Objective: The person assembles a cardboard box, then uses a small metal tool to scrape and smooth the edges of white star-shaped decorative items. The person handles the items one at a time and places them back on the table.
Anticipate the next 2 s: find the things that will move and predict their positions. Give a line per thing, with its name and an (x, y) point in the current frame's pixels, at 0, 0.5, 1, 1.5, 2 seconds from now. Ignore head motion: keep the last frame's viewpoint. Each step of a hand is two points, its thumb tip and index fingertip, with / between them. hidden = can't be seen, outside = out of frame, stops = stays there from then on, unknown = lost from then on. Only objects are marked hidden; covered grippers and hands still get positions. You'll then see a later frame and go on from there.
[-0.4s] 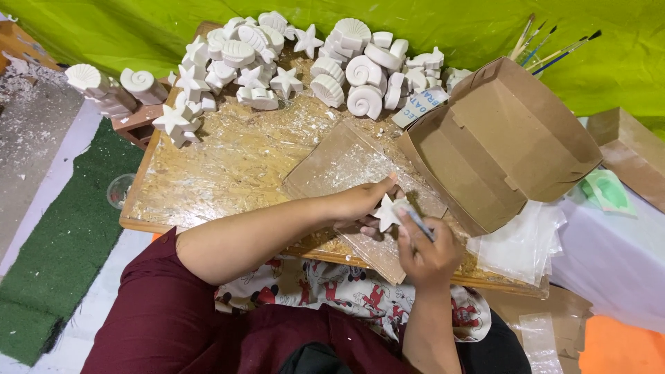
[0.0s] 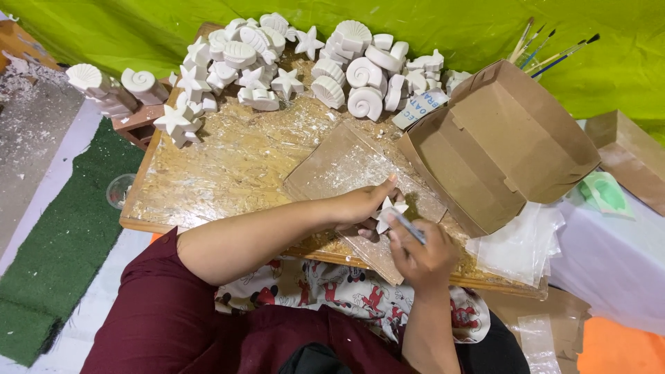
small metal scraping tool: (409, 226) (426, 222) (420, 224) (411, 231) (429, 229)
right hand: (395, 230)/(393, 221) (414, 224)/(409, 209) (407, 227)/(404, 215) (397, 232)/(393, 223) (412, 227)/(411, 216)

